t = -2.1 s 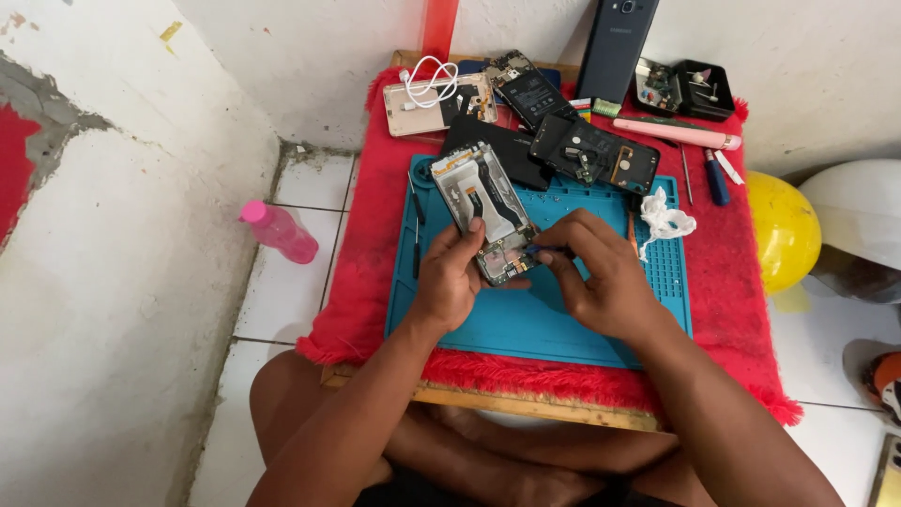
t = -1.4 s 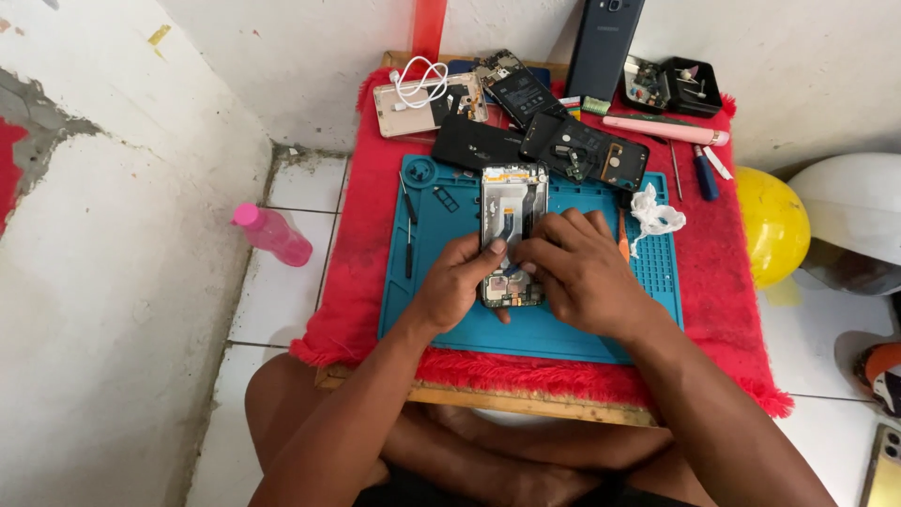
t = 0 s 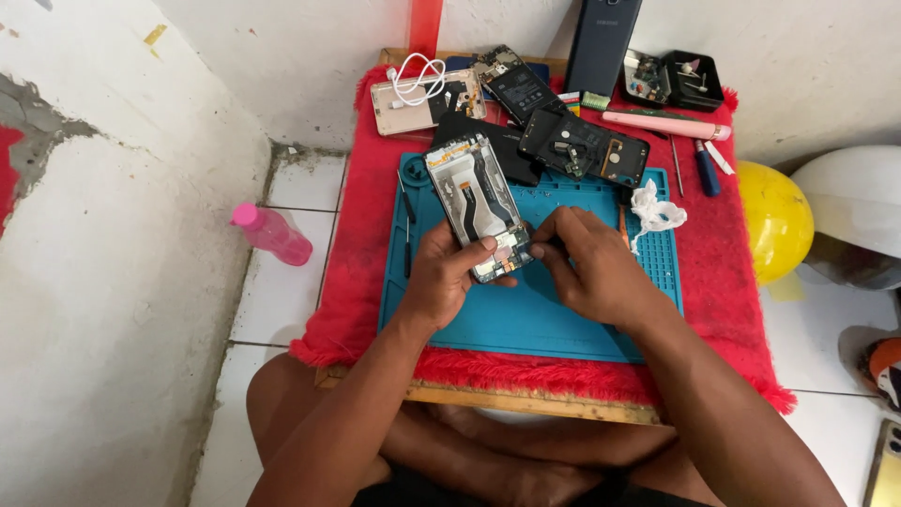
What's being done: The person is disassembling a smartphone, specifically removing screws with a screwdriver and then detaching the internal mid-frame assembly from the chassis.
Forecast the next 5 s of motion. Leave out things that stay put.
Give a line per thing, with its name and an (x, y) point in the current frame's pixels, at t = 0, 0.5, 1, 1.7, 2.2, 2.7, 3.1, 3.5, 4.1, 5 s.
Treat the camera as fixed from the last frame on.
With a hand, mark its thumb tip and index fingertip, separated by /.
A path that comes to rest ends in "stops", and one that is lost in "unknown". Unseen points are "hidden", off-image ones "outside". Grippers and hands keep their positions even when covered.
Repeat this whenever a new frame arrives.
opened smartphone chassis: (479, 208) (480, 209) (480, 209) (476, 207) (497, 217) (512, 205) (540, 240) (515, 273) (504, 288) (512, 301)
blue plastic pry tool: (542, 244) (541, 246) (548, 241) (556, 236) (564, 234) (555, 240) (552, 237) (549, 233) (560, 235) (539, 213)
phone motherboard: (500, 255) (500, 255) (500, 253) (501, 250) (507, 265) (497, 257) (502, 251) (487, 228) (501, 235) (523, 254)
left hand: (497, 237)/(496, 226) (479, 215)/(493, 219) (483, 217)/(495, 214) (483, 218)/(487, 217) (503, 274)/(510, 227) (498, 247)/(496, 201) (516, 256)/(498, 178) (499, 236)/(494, 212) (511, 240)/(498, 219) (535, 272)/(517, 207)
right hand: (536, 240)/(540, 246) (529, 242)/(537, 246) (533, 246)/(537, 242) (551, 238)/(542, 230) (549, 245)/(546, 239) (543, 245)/(543, 242) (543, 233)/(529, 223) (548, 229)/(531, 221) (542, 236)/(548, 228) (537, 213)/(533, 171)

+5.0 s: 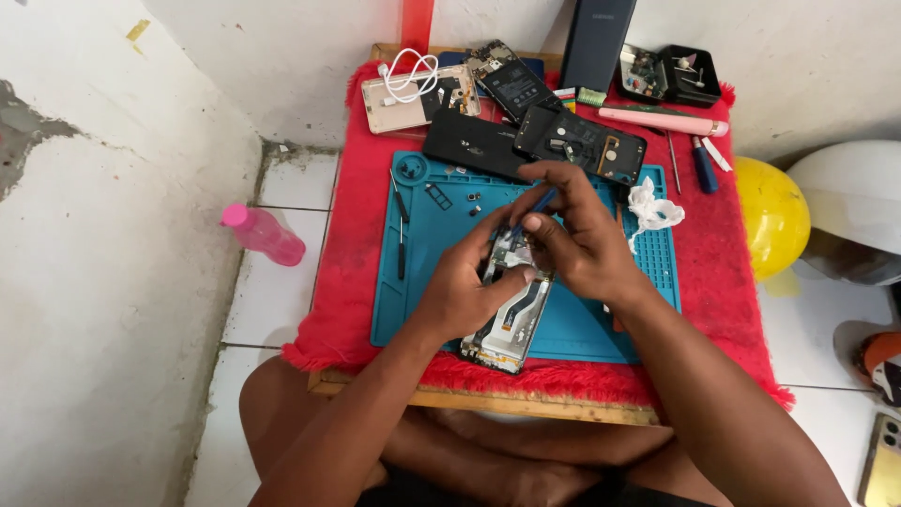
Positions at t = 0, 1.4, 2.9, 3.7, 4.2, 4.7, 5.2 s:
blue plastic pry tool: (535, 213) (512, 229) (518, 224) stops
phone motherboard: (520, 253) (520, 267) (530, 271) (523, 265) stops
left hand: (531, 272)/(513, 207) (535, 278)/(523, 250) (535, 290)/(526, 249) (530, 281)/(520, 234) (531, 283)/(521, 235) stops
right hand: (533, 212)/(529, 170) (511, 228)/(487, 193) (517, 224)/(491, 195) (513, 224)/(506, 197) (527, 209)/(517, 210) (524, 217)/(518, 215) (522, 215)/(511, 208)

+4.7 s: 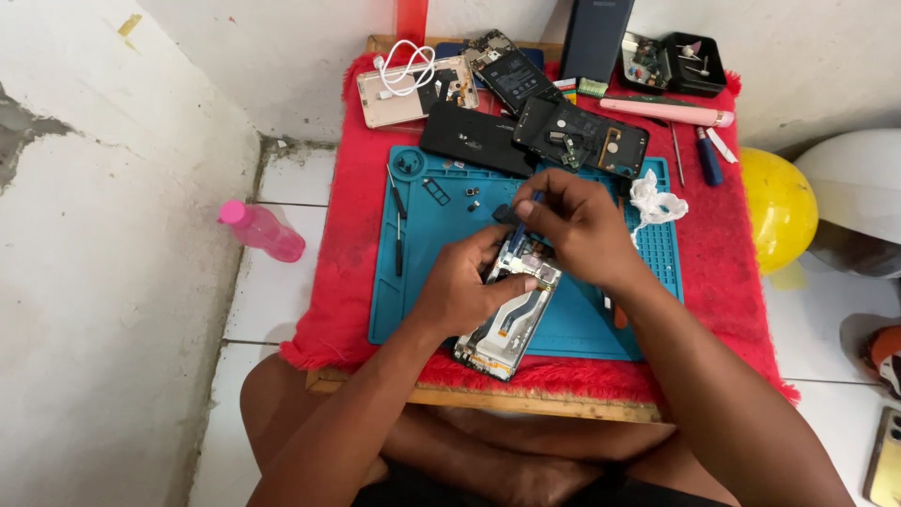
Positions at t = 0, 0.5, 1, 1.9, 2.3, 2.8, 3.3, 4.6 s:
opened smartphone chassis: (508, 307) (508, 304) (507, 303) (509, 302) (503, 272) (507, 264) (506, 250) (507, 252)
blue plastic pry tool: (524, 223) (520, 219) (522, 218) (526, 217) (591, 175) (562, 196) (547, 217) (536, 215)
phone motherboard: (527, 262) (525, 258) (526, 257) (528, 257) (493, 223) (482, 220) (470, 220) (471, 222)
left hand: (535, 281)/(519, 231) (536, 280)/(517, 225) (537, 283)/(517, 225) (537, 275)/(515, 227) (511, 234)/(491, 181) (513, 236)/(489, 189) (510, 240)/(464, 199) (505, 238)/(463, 201)
right hand: (522, 209)/(516, 207) (520, 207)/(509, 200) (519, 200)/(510, 196) (522, 204)/(518, 196) (609, 160)/(599, 159) (582, 179)/(571, 184) (545, 210)/(554, 214) (534, 218)/(549, 217)

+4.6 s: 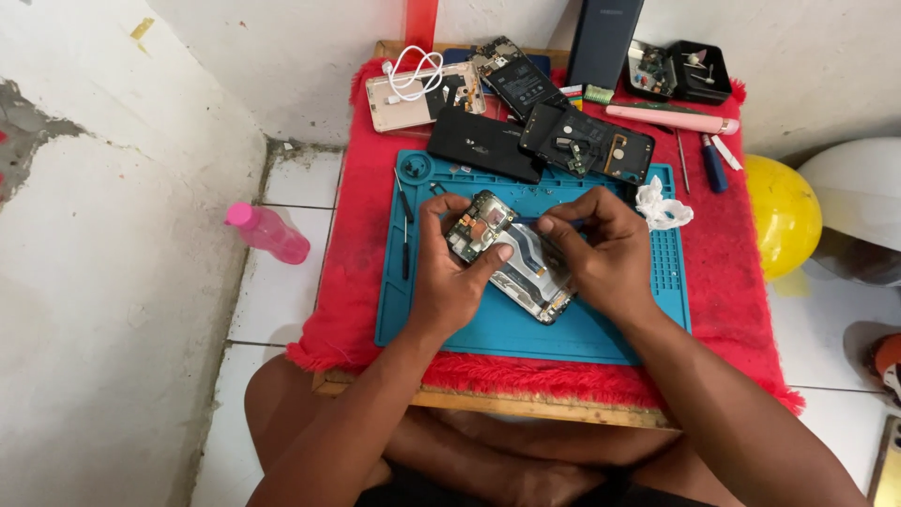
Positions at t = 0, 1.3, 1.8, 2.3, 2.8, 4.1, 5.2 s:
opened smartphone chassis: (514, 258) (522, 271) (499, 262) (448, 252) (501, 286) (508, 293) (483, 256)
blue plastic pry tool: (543, 221) (567, 222) hidden hidden hidden hidden (554, 297)
phone motherboard: (479, 227) (498, 228) (563, 173) (594, 148) (584, 136) (496, 149) (495, 146)
left hand: (512, 244)/(470, 206) (524, 248)/(501, 202) (497, 236)/(465, 190) (442, 215)/(421, 194) (511, 251)/(501, 224) (522, 258)/(499, 209) (488, 233)/(471, 194)
right hand: (541, 224)/(556, 223) (539, 219)/(546, 224) (595, 171)/(603, 179) (627, 145)/(636, 153) (616, 134)/(624, 140) (525, 135)/(538, 135) (554, 278)/(547, 271)

